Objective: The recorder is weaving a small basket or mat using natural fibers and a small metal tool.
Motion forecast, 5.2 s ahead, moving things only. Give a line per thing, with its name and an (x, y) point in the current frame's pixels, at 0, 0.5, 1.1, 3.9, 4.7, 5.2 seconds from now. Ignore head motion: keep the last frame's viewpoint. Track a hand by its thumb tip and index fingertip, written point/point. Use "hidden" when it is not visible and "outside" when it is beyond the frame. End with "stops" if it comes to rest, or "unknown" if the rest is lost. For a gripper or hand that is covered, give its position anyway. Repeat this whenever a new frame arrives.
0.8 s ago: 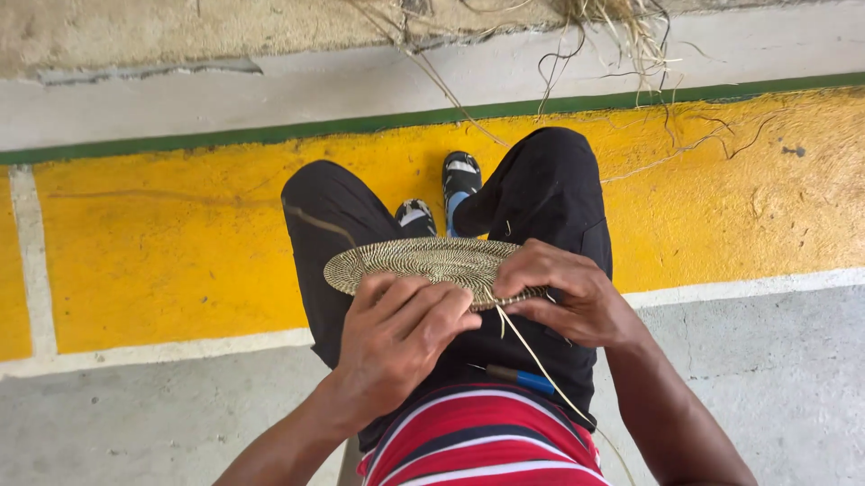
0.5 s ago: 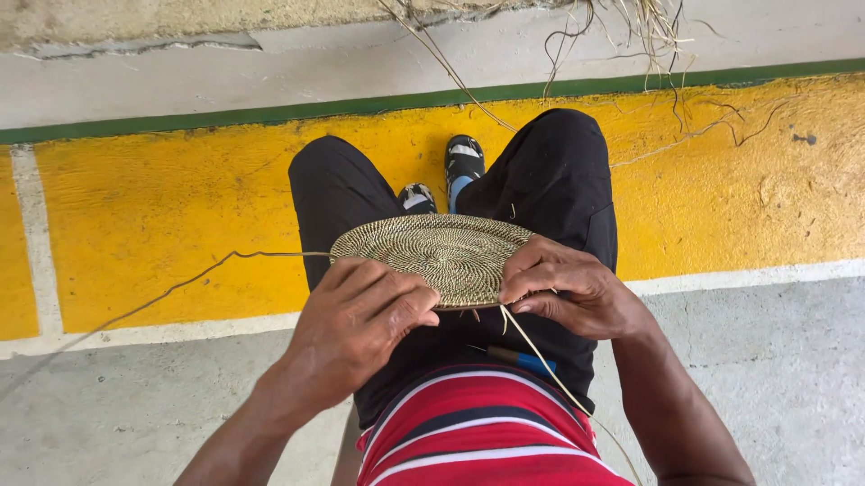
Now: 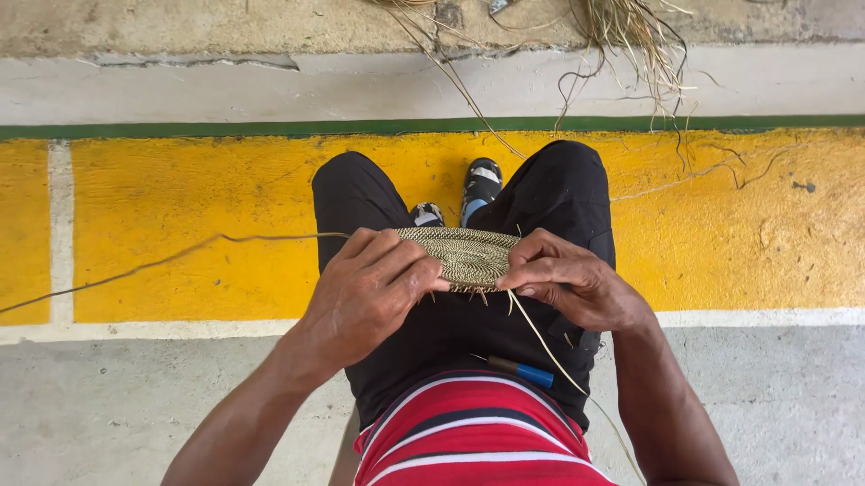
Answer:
oval woven fiber mat: (457, 257) (446, 238) (477, 230) (496, 217) (471, 220) (470, 234)
pale weaving fiber strand: (560, 366) (543, 358) (565, 311) hidden (647, 182) (556, 244)
left hand: (441, 292)/(439, 268) (462, 281)/(432, 275) (487, 226)/(491, 208) (512, 214)/(504, 189) (496, 206)/(502, 158) (477, 227)/(475, 206)
right hand: (520, 299)/(502, 286) (518, 287)/(503, 271) (525, 222)/(520, 195) unknown

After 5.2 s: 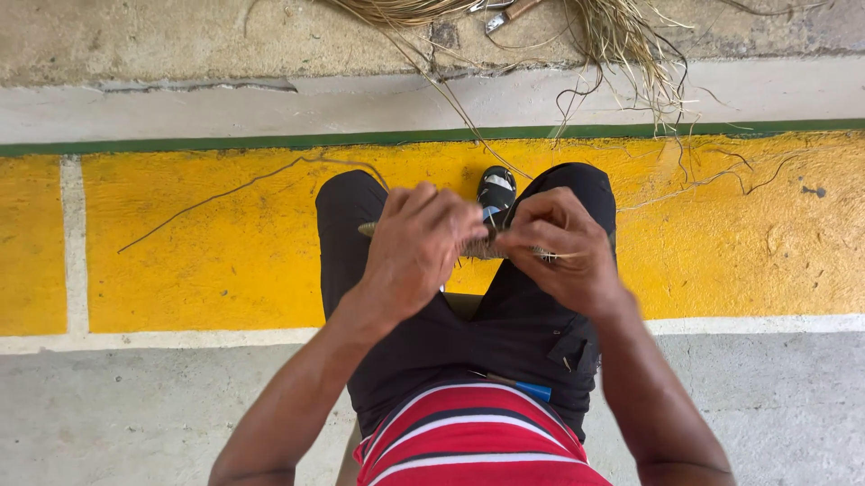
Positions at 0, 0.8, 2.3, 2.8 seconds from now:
oval woven fiber mat: (474, 244) (487, 236) (489, 222) (484, 225)
pale weaving fiber strand: (561, 255) (531, 212) (543, 89) (620, 41)
left hand: (481, 238)/(479, 217) (485, 224)/(510, 195) (482, 182)/(500, 174) (480, 186)/(502, 173)
right hand: (507, 249)/(507, 236) (511, 154)/(490, 166) (719, 9)/outside (514, 199)/(526, 191)

